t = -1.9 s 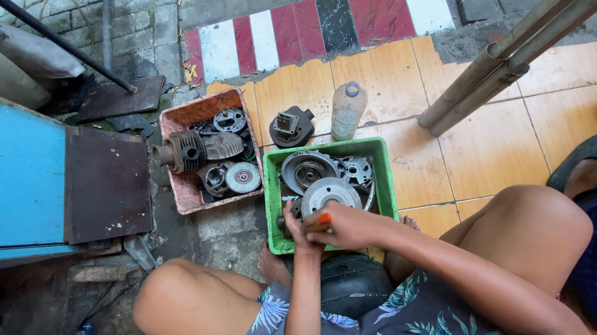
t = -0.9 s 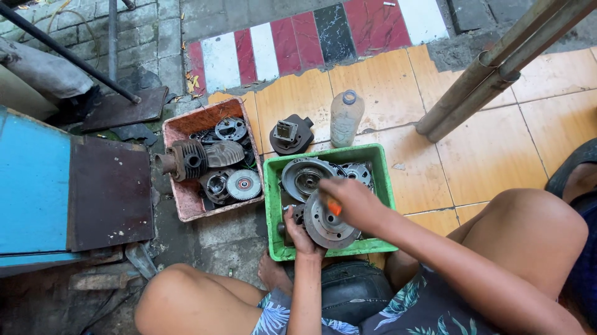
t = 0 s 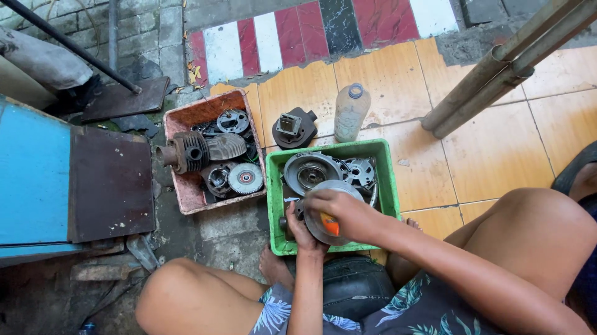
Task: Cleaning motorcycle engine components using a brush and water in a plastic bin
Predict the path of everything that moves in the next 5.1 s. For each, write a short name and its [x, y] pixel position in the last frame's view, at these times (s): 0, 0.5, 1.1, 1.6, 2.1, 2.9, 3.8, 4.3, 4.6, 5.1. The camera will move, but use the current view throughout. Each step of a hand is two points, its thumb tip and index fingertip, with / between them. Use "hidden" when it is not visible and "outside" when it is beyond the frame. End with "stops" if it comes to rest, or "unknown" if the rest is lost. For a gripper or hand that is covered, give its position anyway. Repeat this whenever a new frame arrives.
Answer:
round silver metal flywheel: [334, 212] [334, 203] [331, 210] [331, 202] [329, 206] [322, 204] [319, 203] [322, 204] [325, 205] [328, 206]
orange-handled brush: [326, 219] [323, 214] [334, 207] [322, 229] [330, 206] [353, 205] [350, 206] [351, 198] [345, 226] [347, 205]
left hand: [290, 202]/[317, 192] [293, 204]/[320, 199] [289, 196]/[316, 185] [288, 197]/[313, 190] [287, 198]/[312, 188] [280, 201]/[303, 189] [278, 200]/[300, 187] [281, 200]/[304, 188] stops
right hand: [321, 219]/[311, 214] [310, 224]/[300, 223] [340, 203]/[326, 200] [315, 239]/[304, 239] [316, 219]/[325, 222] [360, 210]/[350, 209] [331, 219]/[334, 218] [329, 214]/[335, 216] [323, 241]/[328, 244] [331, 214]/[337, 216]

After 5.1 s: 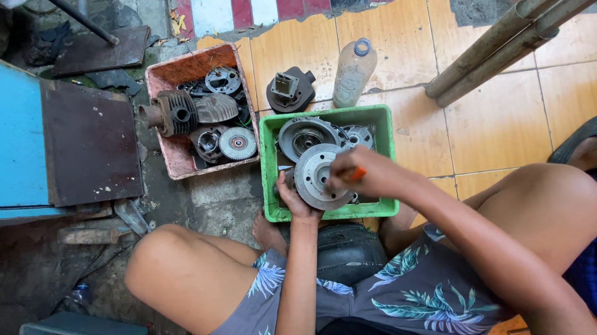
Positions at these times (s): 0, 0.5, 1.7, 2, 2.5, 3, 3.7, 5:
orange-handled brush: [347, 176] [343, 180] [340, 167] [344, 163] [342, 163] [335, 183] [329, 198] [326, 167]
right hand: [330, 185]/[336, 187] [328, 177]/[334, 177] [324, 170]/[327, 168] [332, 161]/[332, 156] [326, 164]/[326, 162] [312, 186]/[313, 187] [309, 204]/[312, 206] [316, 170]/[316, 170]

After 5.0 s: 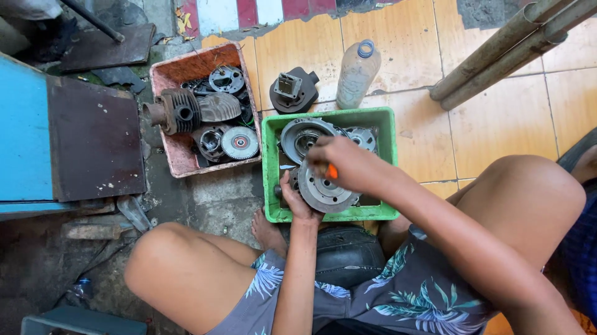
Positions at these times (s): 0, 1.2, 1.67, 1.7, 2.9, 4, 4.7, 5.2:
orange-handled brush: [326, 169] [337, 167] [336, 166] [334, 176] [345, 170] [346, 195] [337, 201] [338, 183]
right hand: [316, 172]/[316, 172] [326, 178]/[324, 177] [328, 175]/[328, 176] [326, 181]/[325, 182] [352, 171]/[341, 167] [338, 202]/[332, 205] [321, 215]/[324, 214] [334, 181]/[334, 180]

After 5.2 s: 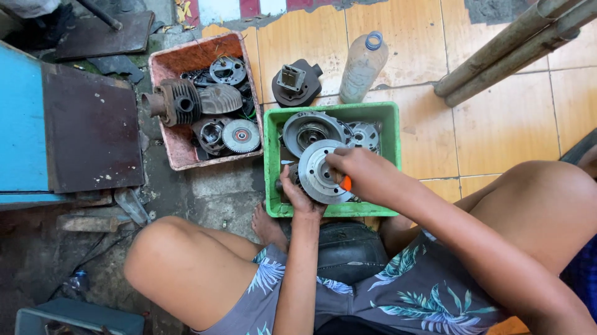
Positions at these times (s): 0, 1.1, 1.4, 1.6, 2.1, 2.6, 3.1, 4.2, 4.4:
orange-handled brush: [343, 179] [330, 176] [341, 150] [336, 171] [350, 158] [345, 200] [375, 161] [373, 154] [372, 173]
left hand: [283, 163]/[309, 153] [288, 163]/[313, 155] [289, 160]/[315, 151] [287, 162]/[311, 155] [281, 165]/[306, 155] [272, 168]/[293, 154] [277, 168]/[299, 154] [286, 166]/[309, 157] [285, 165]/[309, 155]
right hand: [340, 176]/[340, 175] [316, 181]/[316, 183] [326, 157]/[330, 154] [324, 187]/[325, 189] [338, 165]/[341, 163] [331, 211]/[336, 211] [369, 169]/[365, 170] [356, 165]/[362, 167] [354, 178]/[360, 180]

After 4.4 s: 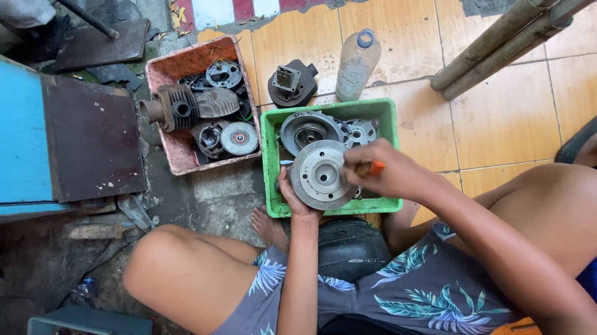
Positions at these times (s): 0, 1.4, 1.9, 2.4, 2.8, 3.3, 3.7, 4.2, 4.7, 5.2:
orange-handled brush: [366, 170] [365, 155] [350, 152] [345, 155] [326, 171] [336, 151] [342, 159] [330, 184] [335, 158] [330, 174]
left hand: [282, 166]/[306, 155] [288, 165]/[315, 155] [290, 167]/[319, 157] [290, 165]/[316, 156] [289, 161]/[320, 150] [288, 163]/[312, 154] stops
right hand: [348, 176]/[354, 177] [349, 137]/[357, 145] [330, 159]/[341, 160] [324, 151]/[337, 156] [299, 183]/[318, 181] [318, 143]/[329, 146] [326, 154]/[332, 155] [313, 194]/[324, 192] [320, 156]/[329, 154] [310, 178]/[321, 176]

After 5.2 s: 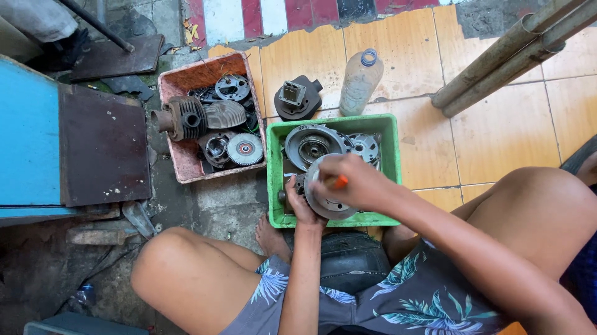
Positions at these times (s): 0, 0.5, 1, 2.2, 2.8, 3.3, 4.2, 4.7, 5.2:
round silver metal flywheel: [333, 187] [333, 187] [334, 187] [335, 188] [335, 183] [336, 185] [332, 187] [322, 183] [321, 183]
orange-handled brush: [334, 183] [335, 190] [347, 154] [345, 161] [338, 207] [346, 209] [374, 169] [368, 169] [376, 168]
left hand: [290, 177]/[318, 167] [290, 176]/[317, 167] [291, 173]/[317, 163] [290, 172]/[318, 162] [291, 175]/[321, 170] [290, 173]/[318, 164] [287, 176]/[311, 166] [279, 178]/[300, 165] [283, 176]/[304, 164]
right hand: [314, 187]/[325, 185] [313, 197]/[322, 199] [331, 155]/[338, 153] [323, 162]/[325, 158] [316, 209]/[320, 209] [329, 209]/[322, 209] [369, 176]/[373, 176] [356, 176]/[357, 174] [361, 176]/[359, 173]

